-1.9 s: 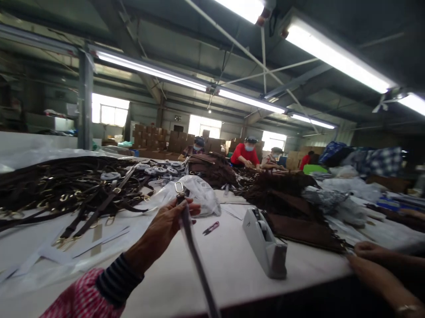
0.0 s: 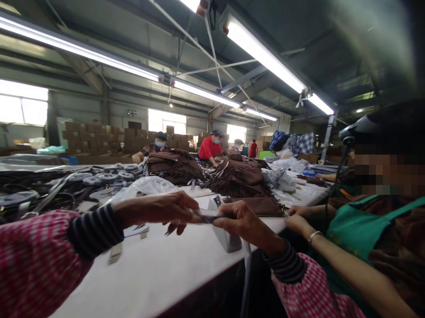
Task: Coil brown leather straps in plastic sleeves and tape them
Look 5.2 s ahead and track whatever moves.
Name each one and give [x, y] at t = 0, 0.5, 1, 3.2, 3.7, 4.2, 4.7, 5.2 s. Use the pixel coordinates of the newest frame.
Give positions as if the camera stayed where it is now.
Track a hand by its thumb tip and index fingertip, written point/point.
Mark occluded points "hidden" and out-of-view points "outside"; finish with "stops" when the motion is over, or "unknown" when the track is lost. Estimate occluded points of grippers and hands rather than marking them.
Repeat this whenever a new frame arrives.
brown leather strap in plastic sleeve: [229, 225] [211, 223] [219, 202] [191, 262] [197, 265] [194, 259] [197, 234] [194, 248]
left hand: [203, 222]/[192, 230] [191, 227]/[182, 236] unknown
right hand: [212, 222]/[222, 230] [214, 229]/[226, 235] [232, 198]/[225, 196] unknown

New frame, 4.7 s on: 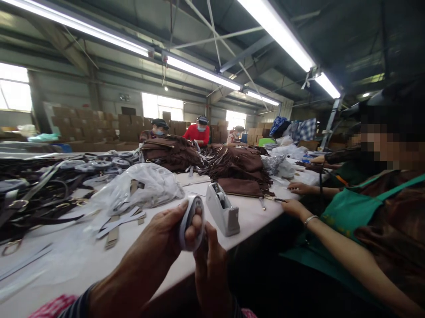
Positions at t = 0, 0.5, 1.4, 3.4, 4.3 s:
brown leather strap in plastic sleeve: [193, 223] [191, 236] [176, 251] [194, 230] [177, 234]
left hand: [193, 199]/[198, 217] [190, 249]/[194, 253] [172, 245]/[157, 293] unknown
right hand: [196, 238]/[193, 227] [194, 270]/[185, 271] [199, 250]/[191, 241] [188, 233]/[189, 230] [183, 245]/[177, 241]

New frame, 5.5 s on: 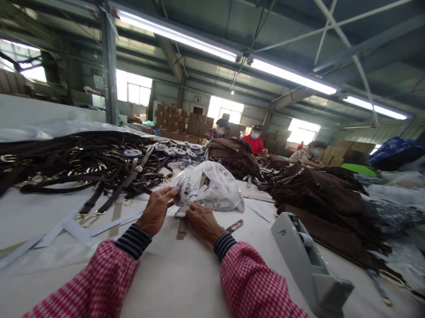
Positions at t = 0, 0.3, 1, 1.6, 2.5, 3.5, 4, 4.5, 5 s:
brown leather strap in plastic sleeve: [182, 189] [197, 200] [244, 243] [247, 249] [250, 257] [233, 244] [237, 257] [247, 262] [252, 275]
tan and white paper strip: [183, 211] [210, 217] [249, 249] [263, 263] [253, 256] [243, 267] [264, 310] outside [257, 316]
left hand: [183, 188]/[182, 193] [189, 195]/[191, 196] [240, 231]/[239, 235] [242, 238]/[243, 241] [250, 250]/[248, 254] [231, 236]/[230, 239] [230, 250]/[235, 252] [246, 273]/[238, 280] [254, 290]/[245, 295]
right hand: [190, 217]/[187, 220] [214, 218]/[213, 226] [255, 257]/[251, 259] [270, 271]/[267, 279] [252, 260]/[245, 268] [249, 279]/[237, 246] [252, 282]/[246, 285] [245, 266]/[229, 258] [245, 273]/[237, 286]

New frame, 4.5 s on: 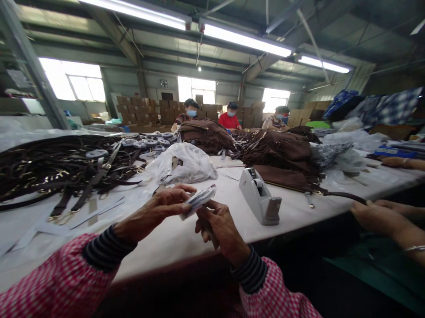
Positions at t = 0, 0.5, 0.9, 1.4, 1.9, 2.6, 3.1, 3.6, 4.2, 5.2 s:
brown leather strap in plastic sleeve: [198, 201] [204, 209] [202, 207] [195, 200] [194, 202] [183, 199] [186, 201] [192, 215] [189, 210] [197, 202]
tan and white paper strip: [210, 231] [210, 231] [208, 225] [207, 219] [210, 219] [207, 229] [209, 197] [191, 212] [199, 201] [203, 202]
left hand: [193, 206]/[189, 213] [200, 215]/[198, 221] [198, 212]/[193, 218] [196, 203]/[194, 208] [190, 197]/[191, 205] [177, 192]/[181, 197] [179, 193]/[183, 196] [184, 203]/[190, 205] [182, 202]/[190, 202] [201, 199]/[197, 210]
right hand: [194, 204]/[190, 206] [198, 209]/[197, 221] [198, 216]/[198, 212] [198, 236]/[203, 213] [211, 216]/[204, 212] [201, 222]/[195, 211] [211, 206]/[209, 211] [195, 211]/[192, 210] [195, 206]/[201, 209] [196, 204]/[201, 207]

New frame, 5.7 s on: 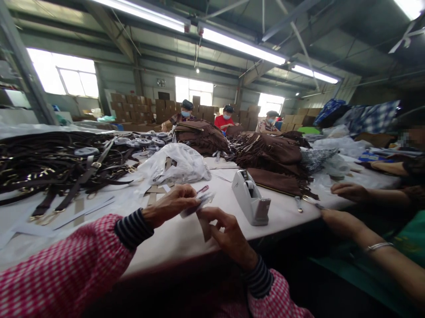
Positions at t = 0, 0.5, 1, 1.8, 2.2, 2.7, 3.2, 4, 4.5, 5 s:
brown leather strap in plastic sleeve: [196, 205] [200, 212] [200, 218] [194, 216] [198, 209] [195, 214] [194, 217] [200, 216] [195, 207] [200, 201]
tan and white paper strip: [205, 225] [208, 234] [207, 229] [199, 211] [201, 217] [199, 218] [198, 220] [203, 221] [202, 206] [206, 201]
left hand: [204, 198]/[195, 206] [209, 223]/[204, 226] [205, 215]/[207, 213] [203, 210]/[198, 202] [205, 224]/[202, 219] [200, 225]/[208, 217] [200, 225]/[207, 219] [204, 230]/[208, 228] [201, 205]/[202, 209] [207, 199]/[205, 205]
right hand: [209, 228]/[201, 213] [214, 232]/[204, 233] [214, 229]/[208, 232] [202, 219]/[204, 221] [201, 216]/[201, 219] [204, 215]/[203, 219] [203, 217]/[203, 218] [210, 222]/[209, 229] [205, 207]/[200, 201] [210, 206]/[205, 195]

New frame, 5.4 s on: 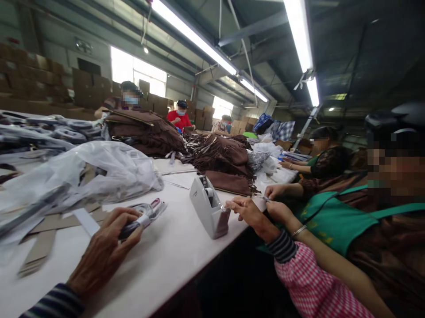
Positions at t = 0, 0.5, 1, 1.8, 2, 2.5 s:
brown leather strap in plastic sleeve: [141, 218] [142, 218] [137, 218] [153, 227] [151, 226] [151, 232]
tan and white paper strip: [144, 220] [147, 222] [142, 220] [154, 229] [152, 228] [146, 232]
small piece of clear tape: [224, 206] [224, 207] [230, 221] [157, 232] [156, 231] [147, 233]
left hand: [144, 225]/[140, 223] [146, 230]/[144, 226] [140, 226]/[138, 224] [154, 232]/[151, 238] [151, 233]/[150, 238] [142, 230]/[142, 241]
right hand: [228, 200]/[229, 209] [223, 204]/[225, 207] [229, 221]/[233, 227] [158, 231]/[164, 245] [156, 230]/[165, 243] [146, 229]/[154, 246]

